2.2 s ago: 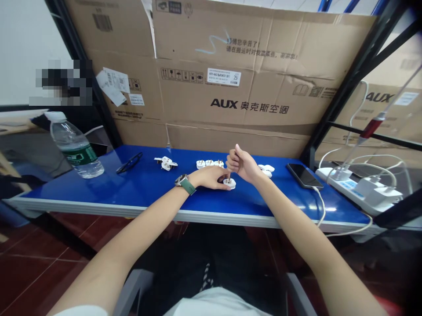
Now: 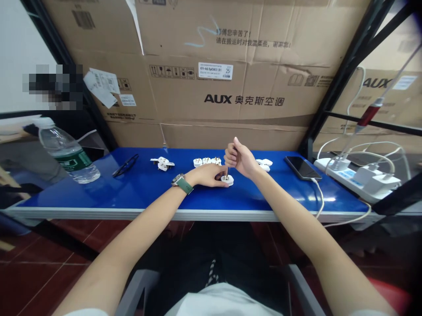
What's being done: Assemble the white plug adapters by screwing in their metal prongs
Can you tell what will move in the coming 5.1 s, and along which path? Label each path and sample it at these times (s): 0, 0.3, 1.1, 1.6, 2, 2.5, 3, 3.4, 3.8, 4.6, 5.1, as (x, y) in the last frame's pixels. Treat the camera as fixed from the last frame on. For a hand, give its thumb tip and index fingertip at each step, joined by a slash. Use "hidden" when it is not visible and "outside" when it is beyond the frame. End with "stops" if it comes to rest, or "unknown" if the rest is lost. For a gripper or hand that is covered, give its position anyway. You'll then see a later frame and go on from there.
red-handled screwdriver: (228, 167) (227, 167) (229, 164) (228, 163) (227, 163) (227, 163) (228, 163) (248, 144) hidden hidden hidden
white plug adapter: (227, 180) (227, 180) (228, 180) (227, 180) (227, 180) (227, 180) (227, 180) (225, 166) (191, 154) (193, 163) (192, 163)
left hand: (229, 186)/(223, 180) (230, 186)/(221, 180) (230, 186)/(223, 179) (229, 185)/(223, 179) (226, 185)/(226, 178) (228, 185)/(224, 179) (227, 185)/(220, 179) (225, 170)/(222, 163) (194, 155)/(183, 152) (197, 165)/(188, 162) (177, 160)/(175, 156)
right hand: (235, 133)/(238, 154) (233, 136)/(235, 156) (227, 146)/(221, 149) (219, 159)/(219, 156) (226, 151)/(215, 146) (226, 152)/(216, 147) (224, 155)/(216, 150) (257, 129)/(250, 124) (235, 156)/(235, 156) (250, 168)/(251, 164) (252, 165)/(253, 160)

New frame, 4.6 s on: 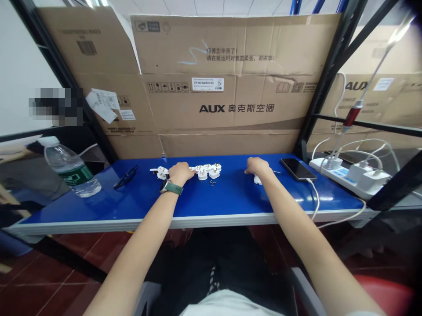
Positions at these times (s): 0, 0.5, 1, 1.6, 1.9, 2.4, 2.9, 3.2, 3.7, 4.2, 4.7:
white plug base with prongs: hidden hidden hidden hidden (181, 152) (208, 166) (208, 166) (209, 166) (213, 165) (218, 173) (215, 193)
white plug cover: hidden hidden (240, 161) (227, 157) (226, 155) (220, 161) (217, 164) (217, 164) (216, 162) (219, 176) (215, 195)
left hand: (195, 173)/(187, 170) (176, 168)/(174, 164) (178, 174)/(177, 170) (182, 175)/(178, 173) (184, 156)/(182, 147) (216, 171)/(216, 159) (219, 173)/(217, 158) (219, 173)/(217, 159) (218, 165)/(215, 158) (220, 169)/(218, 169) (220, 189)/(215, 189)
right hand: (247, 173)/(248, 168) (249, 169)/(250, 164) (241, 165)/(240, 158) (233, 159)/(223, 153) (229, 161)/(224, 149) (224, 167)/(218, 157) (219, 169)/(216, 164) (219, 169)/(216, 165) (220, 166)/(214, 161) (221, 167)/(218, 171) (218, 183)/(217, 182)

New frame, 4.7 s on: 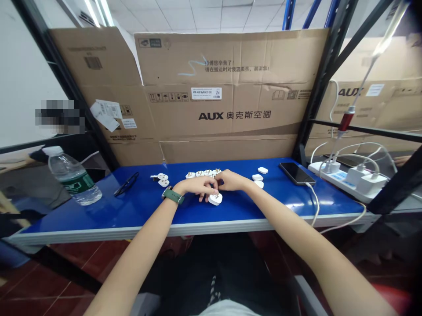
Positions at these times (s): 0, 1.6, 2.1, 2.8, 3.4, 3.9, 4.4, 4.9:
left hand: (219, 195)/(215, 195) (219, 204)/(224, 186) (217, 202)/(223, 189) (218, 203)/(225, 188) (219, 204)/(222, 192) stops
right hand: (217, 189)/(217, 188) (222, 190)/(218, 191) (220, 193)/(216, 195) (221, 193)/(215, 194) (224, 157)/(223, 165) (221, 161)/(221, 171) stops

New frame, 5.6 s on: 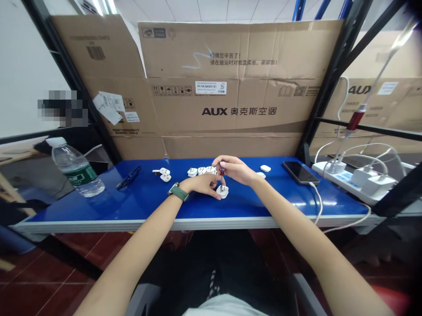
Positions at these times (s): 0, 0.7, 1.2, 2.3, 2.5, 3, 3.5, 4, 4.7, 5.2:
red-handled screwdriver: (223, 174) (223, 173) (223, 173) (224, 174) (223, 173) (222, 174) (222, 174) (223, 174) (229, 163) hidden
white plug base with prongs: (222, 190) (223, 191) (222, 191) (222, 191) (222, 191) (222, 191) (222, 191) (222, 192) (224, 188) (223, 178)
white plug cover: (223, 194) (223, 195) (222, 194) (222, 195) (223, 195) (222, 195) (223, 195) (222, 195) (224, 191) (224, 181)
left hand: (222, 201)/(221, 189) (222, 201)/(225, 188) (222, 200)/(225, 187) (222, 201)/(225, 188) (222, 201)/(224, 187) (221, 200)/(224, 187) (222, 200)/(224, 188) (222, 199)/(224, 188) (223, 194)/(228, 182) (219, 183)/(229, 179)
right hand: (221, 164)/(214, 166) (222, 162)/(214, 163) (218, 166)/(216, 166) (221, 161)/(215, 162) (221, 165)/(212, 162) (221, 167)/(211, 161) (221, 165)/(211, 162) (217, 171)/(213, 163) (229, 149)/(226, 146) (249, 178)/(258, 173)

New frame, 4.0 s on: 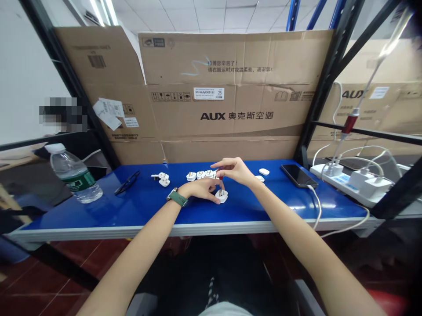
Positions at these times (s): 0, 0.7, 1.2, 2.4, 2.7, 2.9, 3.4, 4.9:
red-handled screwdriver: (222, 178) (228, 167) hidden hidden hidden hidden hidden hidden
white plug base with prongs: (222, 196) (223, 192) (222, 182) stops
white plug cover: (222, 199) (224, 195) (223, 185) stops
white plug cover: hidden hidden hidden (242, 173) (241, 173) (240, 170) (232, 165) (222, 175)
left hand: (221, 204)/(223, 193) (222, 199)/(227, 186) (218, 188)/(228, 183) (179, 175)/(170, 173) (178, 178)/(174, 173) (178, 181)/(177, 175) (182, 179)/(179, 176) (225, 182)/(223, 165)
right hand: (216, 175)/(212, 168) (227, 154)/(224, 150) (248, 181)/(257, 176) (240, 177)/(242, 172) (239, 177)/(242, 173) (233, 171)/(240, 172) (231, 156)/(231, 172) (217, 173)/(224, 177)

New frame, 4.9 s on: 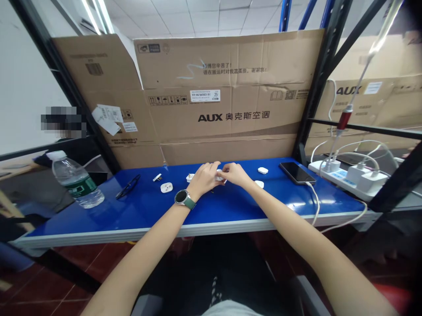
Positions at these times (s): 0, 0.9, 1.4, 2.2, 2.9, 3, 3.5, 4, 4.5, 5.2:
white plug base with prongs: (218, 177) (218, 177) (211, 173) (204, 161) (210, 169) (211, 170) (215, 174) (217, 184) (223, 192) (223, 188)
white plug cover: (221, 176) (221, 176) (220, 168) (205, 160) (212, 170) (212, 171) (216, 175) (218, 187) (223, 194) (223, 191)
left hand: (225, 182)/(221, 165) (225, 182)/(222, 166) (222, 174)/(221, 164) (208, 163)/(205, 155) (215, 173)/(213, 164) (217, 174)/(215, 166) (224, 181)/(215, 173) (226, 197)/(219, 183) (228, 207)/(224, 191) (223, 195)/(220, 188)
right hand: (216, 173)/(223, 177) (216, 172)/(223, 180) (219, 163)/(219, 172) (217, 184)/(217, 183) (218, 193)/(213, 194) (220, 194)/(214, 194) (227, 194)/(224, 190) (230, 193)/(226, 190) (233, 181)/(228, 181) (225, 171)/(224, 173)

